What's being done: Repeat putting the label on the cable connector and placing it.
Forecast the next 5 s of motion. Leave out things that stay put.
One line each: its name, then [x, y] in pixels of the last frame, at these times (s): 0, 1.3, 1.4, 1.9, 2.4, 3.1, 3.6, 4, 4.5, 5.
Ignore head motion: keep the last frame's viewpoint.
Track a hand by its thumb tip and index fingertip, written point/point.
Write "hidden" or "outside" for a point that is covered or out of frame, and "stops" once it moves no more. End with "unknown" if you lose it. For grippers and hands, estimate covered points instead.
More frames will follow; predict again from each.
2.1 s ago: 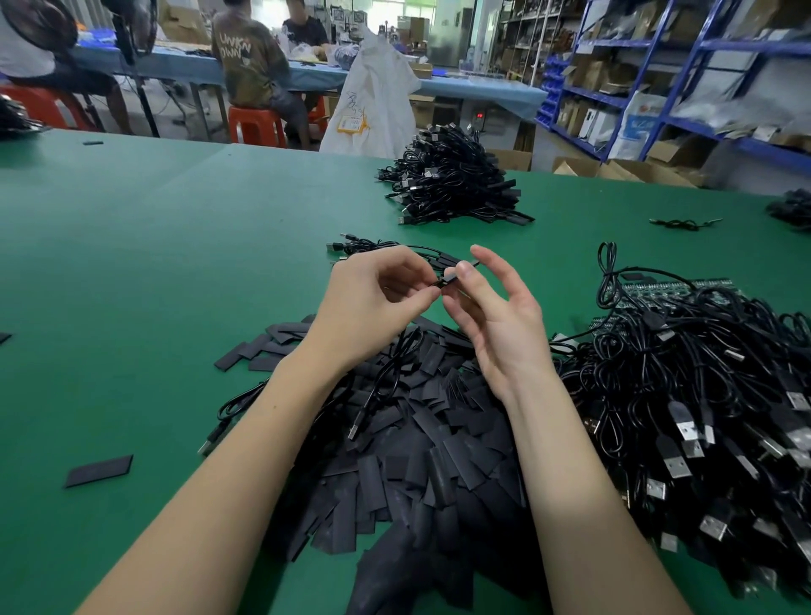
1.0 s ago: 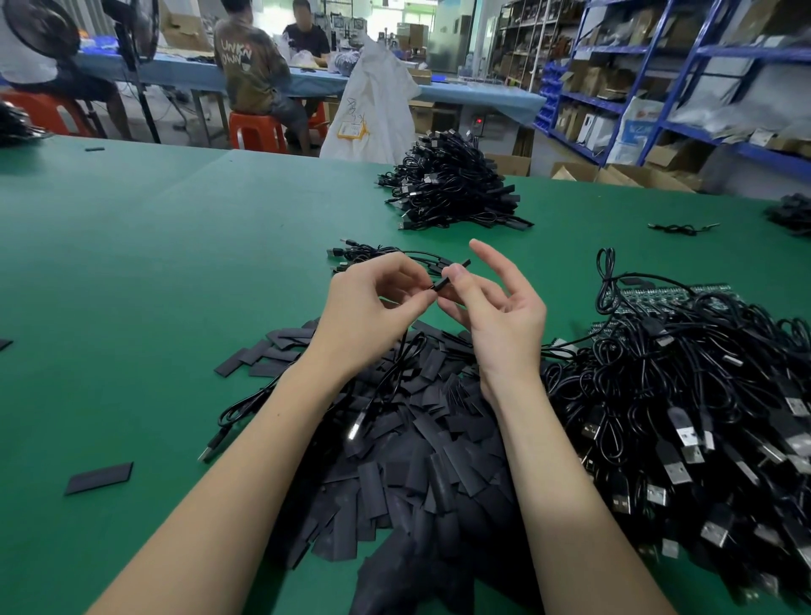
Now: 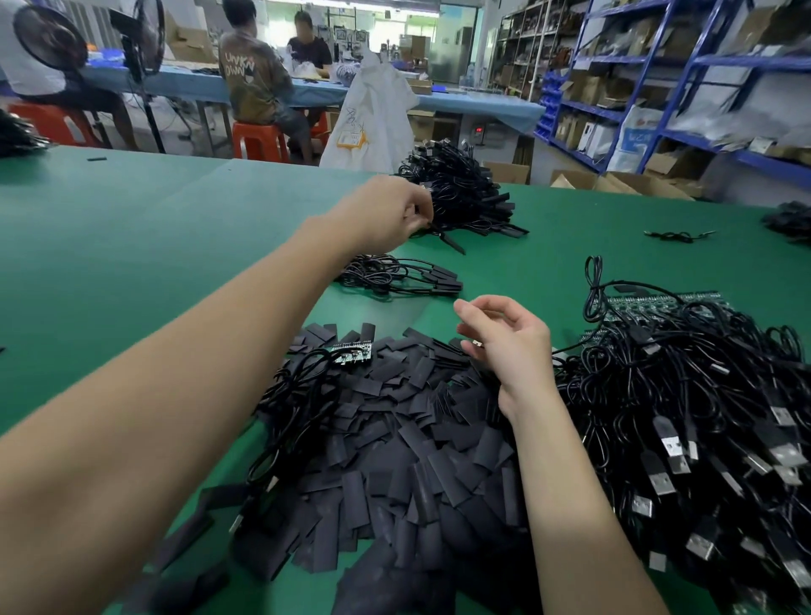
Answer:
black USB cable with circuit board: [308, 399] [327, 414] [327, 415] [329, 416] [326, 420] [324, 422] [321, 420] [325, 418] [318, 409] [318, 388]
black USB cable with circuit board: [299, 403] [308, 415] [308, 415] [307, 420] [306, 420] [306, 423] [304, 424] [307, 423] [304, 426] [294, 438]
black USB cable with circuit board: [291, 408] [295, 420] [293, 421] [294, 424] [293, 424] [293, 425] [291, 427] [297, 429] [293, 430] [285, 446]
black USB cable with circuit board: [286, 391] [287, 397] [285, 398] [283, 412] [280, 412] [277, 413] [275, 414] [280, 416] [270, 405] [271, 422]
left hand: [422, 219]/[426, 223] [372, 353]/[373, 341] [383, 338]/[377, 335] [381, 335]/[375, 322] [374, 336]/[390, 334] [372, 339]/[392, 337] [376, 337]/[395, 333] [388, 341]/[401, 332] [346, 312]/[329, 314] [386, 315]/[382, 308]
right hand: [455, 304]/[469, 308] [390, 335]/[392, 336] [392, 335]/[392, 330] [385, 329]/[388, 326] [378, 342]/[381, 330] [379, 347]/[379, 337] [382, 344]/[382, 333] [387, 342]/[386, 331] [394, 319]/[397, 307] [406, 299]/[403, 299]

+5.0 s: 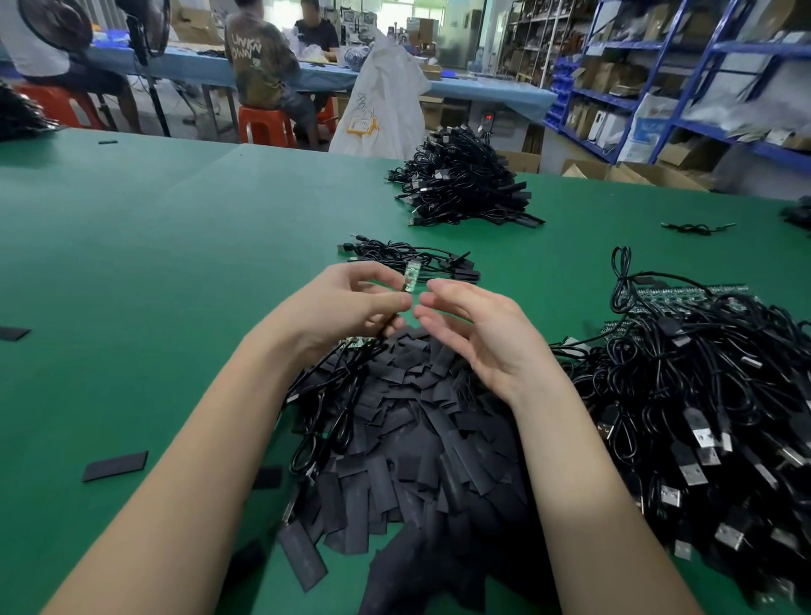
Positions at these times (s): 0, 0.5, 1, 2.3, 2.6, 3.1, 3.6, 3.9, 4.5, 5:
black USB cable with circuit board: [345, 374] [338, 368] [332, 368] [337, 370] [339, 374] [342, 376] [342, 376] [340, 375] [327, 380] [319, 379]
flat black sleeve label: hidden hidden hidden [420, 343] [440, 325] [479, 281] [478, 283] [463, 287] stops
left hand: [411, 302]/[407, 295] [386, 297]/[381, 292] [384, 300]/[381, 295] [406, 296]/[395, 290] [424, 302]/[415, 298] [442, 312]/[438, 305] [437, 310]/[439, 302] [439, 310]/[437, 300] [436, 309]/[433, 305] [437, 304]/[432, 298]
right hand: [431, 286]/[428, 286] [403, 350]/[372, 340] [389, 352]/[380, 342] [413, 364]/[411, 341] [427, 344]/[437, 321] [470, 284]/[477, 270] [467, 286]/[472, 271] [457, 289]/[460, 277] [455, 288]/[461, 280] [449, 288]/[457, 280]

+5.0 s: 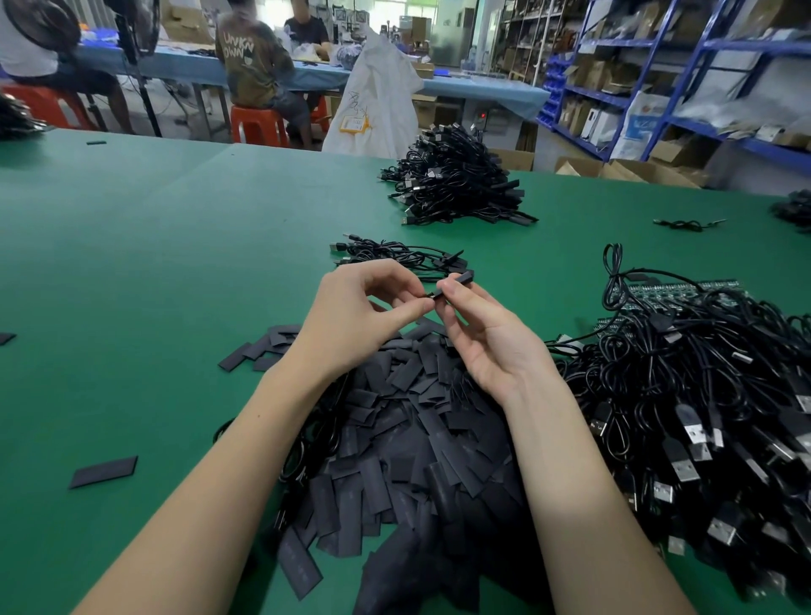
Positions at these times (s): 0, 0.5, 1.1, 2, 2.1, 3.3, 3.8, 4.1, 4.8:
black USB cable with circuit board: [310, 380] [305, 380] [300, 379] [318, 357] [317, 342] [403, 258] stops
black USB cable with circuit board: [305, 436] [305, 436] [305, 436] [305, 436] [305, 436] [305, 436] [305, 421] [302, 424] [308, 413]
flat black sleeve label: [454, 284] [452, 285] [446, 272] [446, 287] [435, 279] hidden hidden hidden hidden
left hand: [429, 304]/[424, 298] [425, 300]/[425, 297] [423, 287]/[422, 284] [417, 290]/[415, 302] [411, 272]/[409, 286] [416, 279]/[418, 277] [345, 310]/[339, 312] [341, 320]/[328, 335] [378, 327]/[369, 329]
right hand: [441, 287]/[449, 280] [435, 289]/[444, 282] [442, 271]/[451, 251] [489, 274]/[462, 282] [471, 281]/[451, 292] [427, 309]/[418, 332] [419, 321]/[414, 335] [405, 326]/[401, 338] [397, 304]/[394, 311]

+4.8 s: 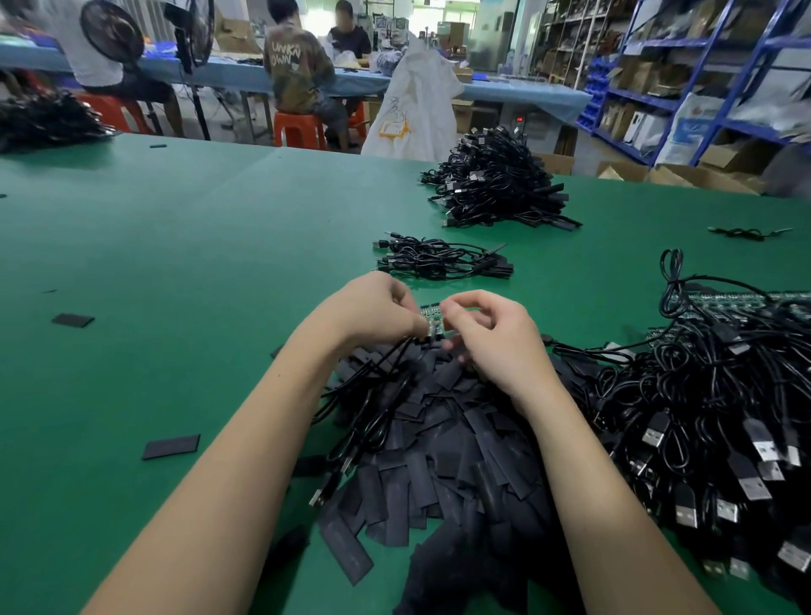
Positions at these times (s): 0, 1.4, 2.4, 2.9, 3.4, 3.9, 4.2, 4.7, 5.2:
black USB cable with circuit board: [373, 403] [428, 394] [405, 386] [405, 386] [407, 385] [422, 393] [430, 389] [432, 387] [428, 381]
black USB cable with circuit board: [360, 403] [390, 391] [396, 399] stops
black USB cable with circuit board: [348, 387] [368, 392] [375, 396] stops
flat black sleeve label: hidden hidden hidden hidden [463, 353] [519, 276] [530, 272] [523, 274] [513, 285]
left hand: [424, 325]/[415, 327] [457, 281]/[449, 276] [452, 295]/[444, 288] [453, 297]/[446, 289] [456, 296]/[450, 290] [483, 296]/[484, 299] [495, 303]/[496, 313] [496, 303]/[495, 312] [491, 310]/[491, 314]
right hand: [444, 303]/[441, 310] [492, 288]/[497, 285] [455, 364]/[445, 346] [461, 369]/[448, 354] [450, 357]/[449, 342] [524, 277]/[515, 269] [531, 271]/[527, 270] [523, 274]/[519, 269] [518, 281]/[507, 278]

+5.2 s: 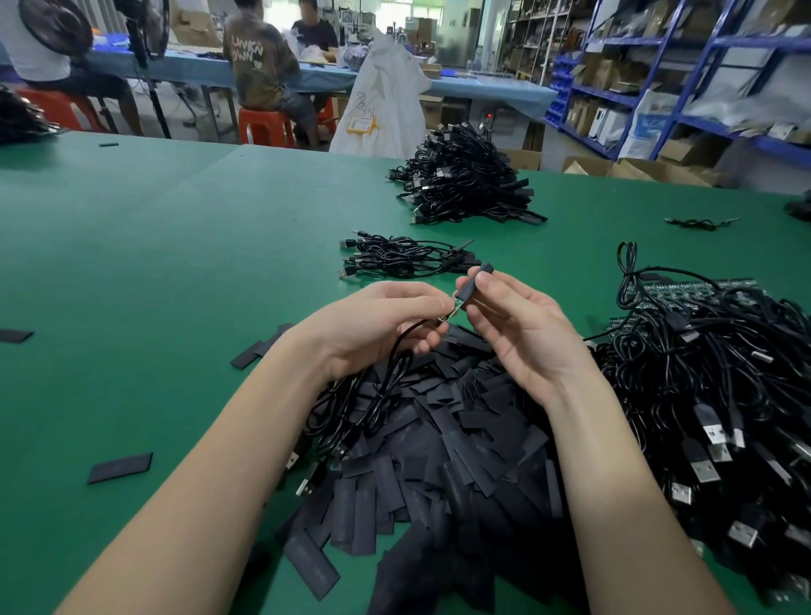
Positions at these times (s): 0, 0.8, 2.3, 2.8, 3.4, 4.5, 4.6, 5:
black USB cable with circuit board: [385, 385] [395, 370] [408, 359] [410, 357] [411, 355] [415, 253] stops
flat black sleeve label: [474, 283] [476, 274] [464, 271] [463, 268] [464, 269] [463, 213] [468, 231] hidden
left hand: [454, 308]/[454, 312] [452, 304]/[439, 289] [445, 291]/[441, 285] [446, 287]/[440, 283] [449, 287]/[443, 282] [448, 206]/[449, 211] [444, 246]/[443, 243] [410, 268]/[417, 261]
right hand: [479, 279]/[468, 275] [477, 272]/[471, 270] [460, 273]/[469, 255] [457, 270]/[466, 249] [458, 271]/[467, 249] [505, 277]/[490, 276] [501, 279]/[486, 279] [489, 281]/[471, 284]

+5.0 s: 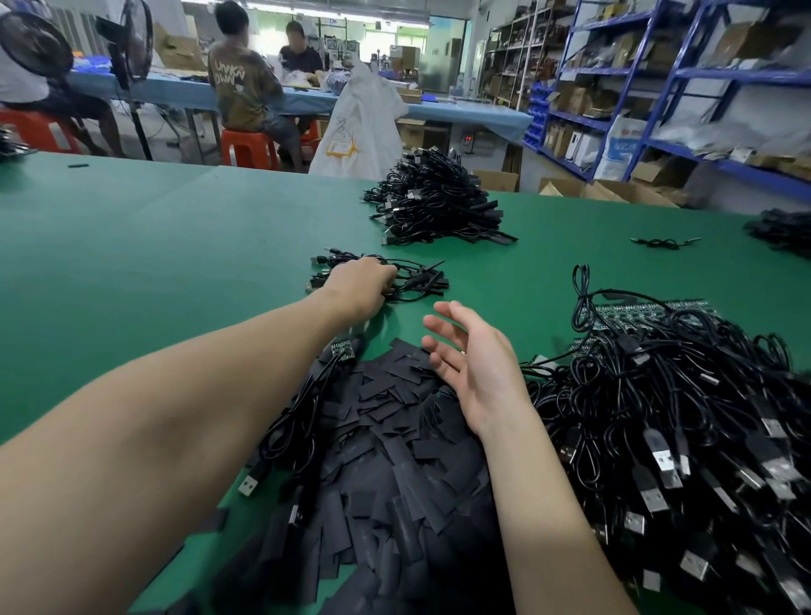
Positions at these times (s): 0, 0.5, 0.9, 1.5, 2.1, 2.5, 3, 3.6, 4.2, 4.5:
black USB cable with circuit board: [308, 429] [308, 429] [298, 438] [314, 429] [319, 420] [329, 433] [303, 443] stops
black USB cable with circuit board: [288, 425] [288, 425] [270, 430] [285, 430] [298, 418] [275, 436] stops
left hand: [376, 290]/[384, 283] [357, 341]/[340, 344] [343, 359]/[343, 354] [383, 333]/[385, 334] [368, 315]/[373, 312] [378, 318]/[370, 317] [386, 338]/[386, 340] stops
right hand: [447, 305]/[430, 308] [445, 308]/[430, 307] [398, 324]/[398, 330] [379, 328]/[385, 326] [402, 307]/[402, 304] [398, 322]/[406, 324] [407, 419]/[378, 407] [394, 403]/[386, 393] [388, 411]/[400, 386] [381, 411]/[397, 388]

